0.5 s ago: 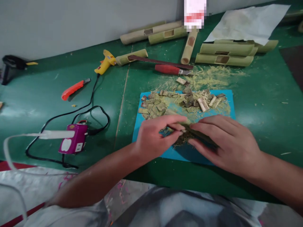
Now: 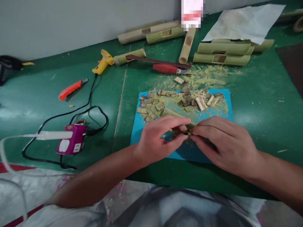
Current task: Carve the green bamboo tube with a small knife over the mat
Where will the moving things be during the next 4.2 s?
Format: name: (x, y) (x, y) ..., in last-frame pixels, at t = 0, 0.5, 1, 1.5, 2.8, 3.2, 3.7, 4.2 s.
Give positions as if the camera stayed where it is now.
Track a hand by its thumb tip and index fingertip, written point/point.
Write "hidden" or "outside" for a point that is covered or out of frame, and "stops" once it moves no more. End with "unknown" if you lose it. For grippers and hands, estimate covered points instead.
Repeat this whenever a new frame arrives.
small dark knife: (181, 132) (181, 137) (155, 119) (157, 116) (159, 113) (157, 111) (160, 112) (162, 118)
left hand: (185, 133)/(192, 125) (190, 139)/(187, 138) (165, 115)/(168, 113) (166, 112)/(168, 112) (168, 110)/(169, 107) (167, 107)/(169, 107) (170, 109)/(170, 110) (172, 113)/(172, 115)
right hand: (193, 137)/(191, 134) (196, 138)/(192, 141) (201, 134)/(200, 127) (201, 132)/(194, 122) (198, 133)/(194, 122) stops

